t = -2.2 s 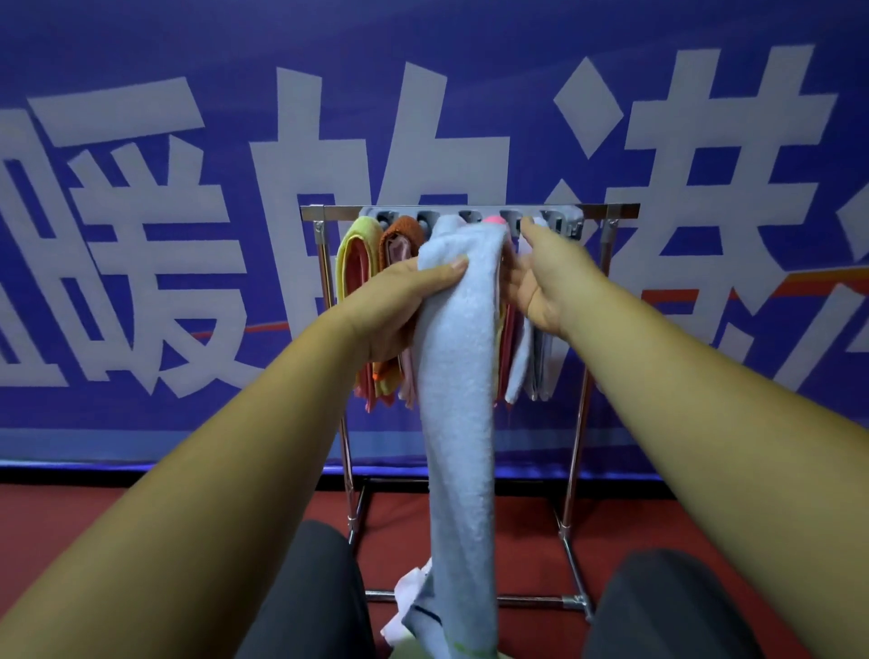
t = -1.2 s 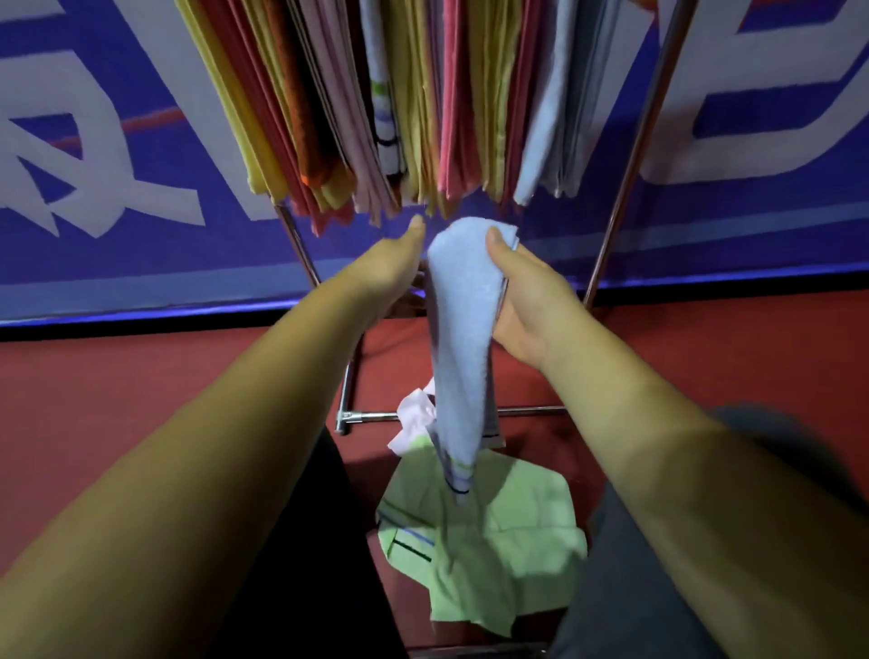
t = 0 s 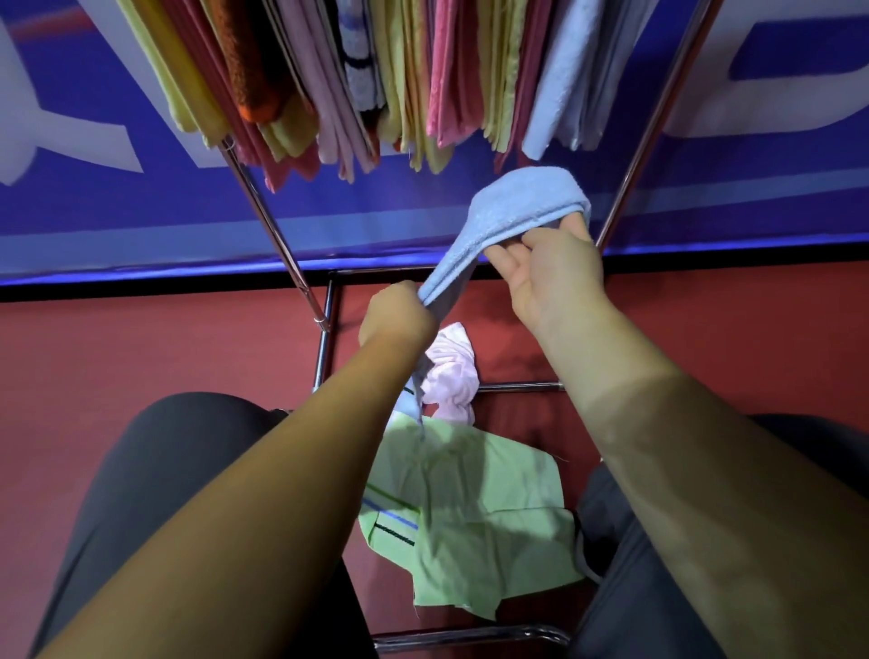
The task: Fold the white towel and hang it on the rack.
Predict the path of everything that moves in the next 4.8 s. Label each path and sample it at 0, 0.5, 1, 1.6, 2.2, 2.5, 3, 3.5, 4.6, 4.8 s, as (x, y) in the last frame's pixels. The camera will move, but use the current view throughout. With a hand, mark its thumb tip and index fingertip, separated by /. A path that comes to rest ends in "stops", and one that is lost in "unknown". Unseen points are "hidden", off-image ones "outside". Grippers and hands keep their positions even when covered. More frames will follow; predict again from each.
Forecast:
pale blue-white towel: (496, 217) (545, 225) (545, 228) (546, 225) (549, 222) (558, 231) (556, 243) (556, 244) (554, 235) (551, 236)
left hand: (419, 311)/(422, 305) (440, 338)/(437, 316) (438, 364)/(426, 355) (422, 366)/(411, 345) (445, 309)/(442, 303) (445, 339)/(428, 325) (434, 340)/(424, 331) (452, 353)/(449, 338) (430, 325)/(418, 300) (425, 342)/(415, 318)
right hand: (519, 242)/(542, 194) (566, 201)/(544, 215) (607, 195)/(569, 194) (616, 205)/(580, 197) (616, 209)/(576, 198) (628, 205)/(596, 190) (622, 219)/(590, 201) (615, 219)/(584, 209) (615, 218)/(582, 203) (612, 217)/(581, 200)

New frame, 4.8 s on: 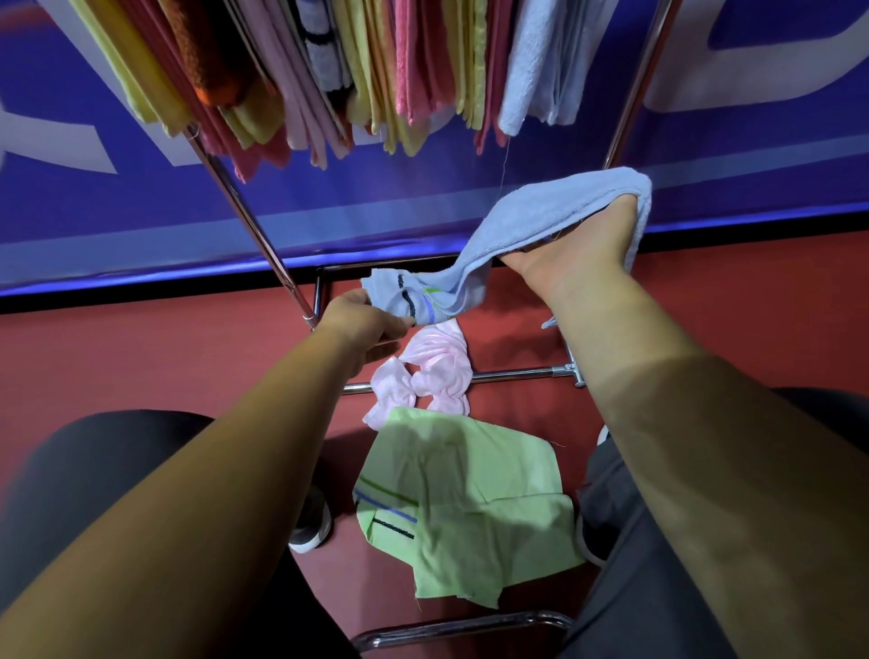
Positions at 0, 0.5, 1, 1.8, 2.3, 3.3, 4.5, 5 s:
pale blue-white towel: (532, 215) (533, 203) (526, 198) (468, 225) (450, 225) outside outside outside
left hand: (411, 330)/(400, 307) (379, 342)/(377, 319) (380, 343)/(401, 338) (432, 281)/(433, 250) (425, 232)/(421, 199) (438, 66)/outside unknown
right hand: (592, 191)/(560, 176) (606, 182)/(574, 159) (579, 163)/(539, 164) (493, 206)/(458, 200) (482, 282)/(463, 269) outside outside outside

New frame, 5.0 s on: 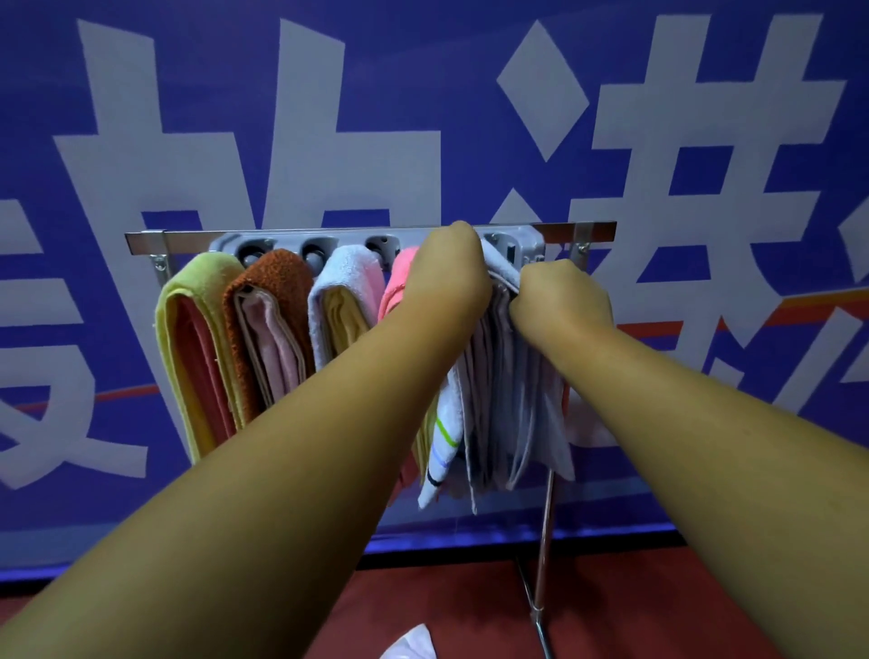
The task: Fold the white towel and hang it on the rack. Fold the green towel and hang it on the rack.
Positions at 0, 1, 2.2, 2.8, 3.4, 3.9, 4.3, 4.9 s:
pale blue-white towel: (509, 353) (484, 317) (485, 442) stops
left hand: (462, 270)/(470, 269) (440, 432)/(442, 414) (450, 576)/(444, 587) outside outside outside outside outside
right hand: (537, 295)/(535, 297) (499, 427)/(496, 428) (486, 581)/(477, 582) outside outside outside outside (416, 619)/(413, 621)

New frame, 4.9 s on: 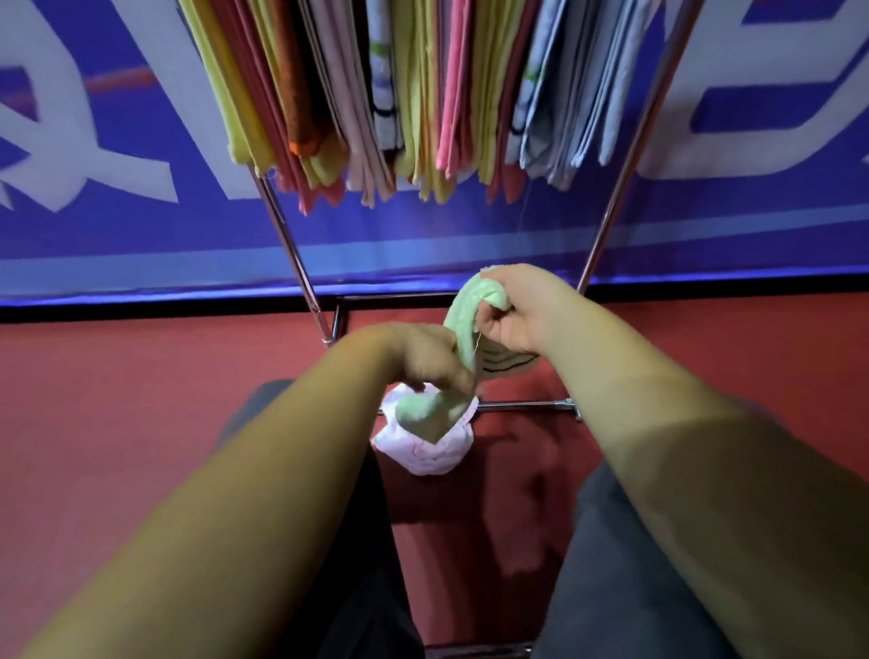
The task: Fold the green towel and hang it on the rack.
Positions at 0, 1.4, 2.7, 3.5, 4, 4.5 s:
light green towel: (462, 340) (477, 315) (439, 321) (476, 330) (478, 344) (476, 354)
left hand: (471, 392)/(471, 386) (457, 273)/(449, 269) (452, 239)/(432, 262) (408, 279)/(405, 279) (446, 299)/(462, 285) (457, 298)/(473, 279)
right hand: (481, 286)/(479, 284) (506, 264)/(496, 260) (479, 235)/(476, 268) (554, 240)/(557, 253) (493, 268)/(502, 289) (491, 286)/(488, 298)

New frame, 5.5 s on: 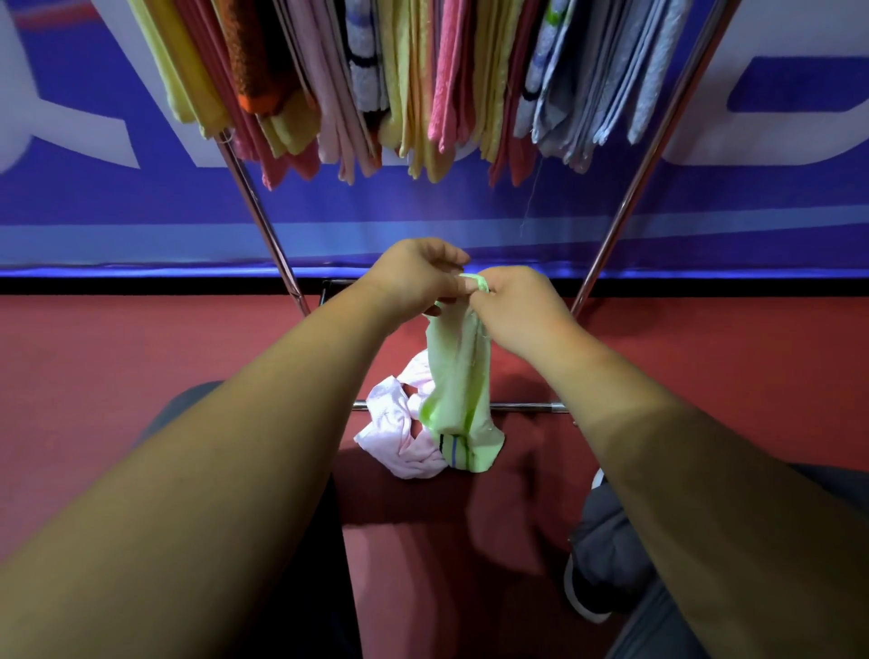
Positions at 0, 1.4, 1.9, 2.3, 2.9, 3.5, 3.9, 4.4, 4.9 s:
light green towel: (460, 378) (489, 300) (482, 120) (447, 55) (408, 156) (449, 347) (457, 291) (439, 332) (462, 290)
left hand: (473, 287)/(465, 265) outside unknown
right hand: (479, 294)/(472, 306) outside unknown

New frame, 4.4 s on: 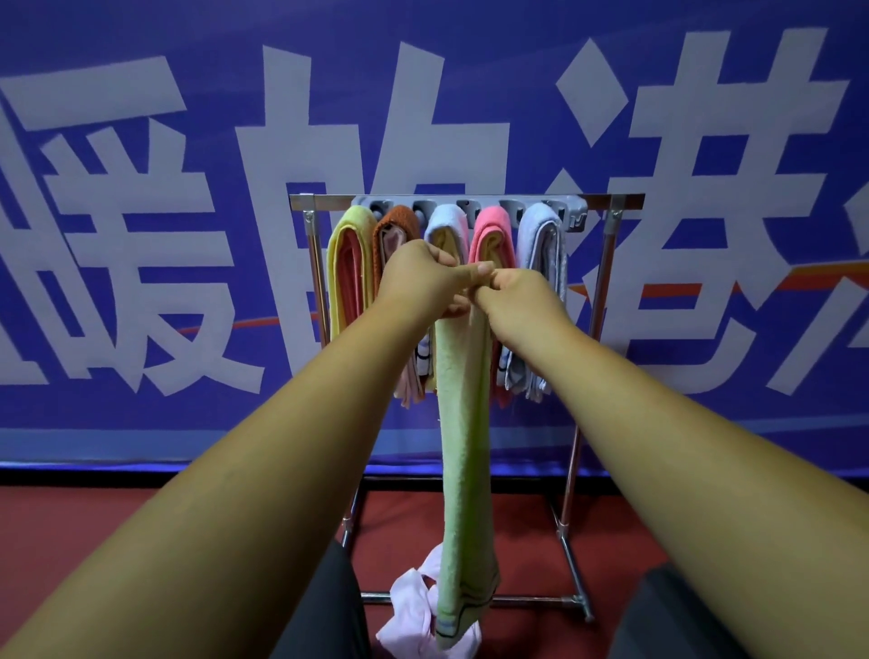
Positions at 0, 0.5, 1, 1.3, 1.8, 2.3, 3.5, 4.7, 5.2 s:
light green towel: (466, 462) (472, 449) (485, 428) (464, 429) (441, 422) (471, 426) (476, 484) (506, 437) (513, 450)
left hand: (488, 263)/(457, 278) (460, 294)/(448, 269) (467, 317)/(446, 320) (455, 271)/(439, 270) (454, 367)/(454, 364) (455, 322)/(471, 328) (453, 487)/(454, 490) (454, 512)/(449, 506) (459, 497)/(459, 497)
right hand: (476, 286)/(465, 300) (485, 288)/(468, 294) (480, 301)/(466, 312) (474, 273)/(458, 282) (486, 220)/(480, 218) (511, 318)/(473, 368) (491, 447)/(475, 448) (533, 418)/(528, 415) (525, 427)/(522, 424)

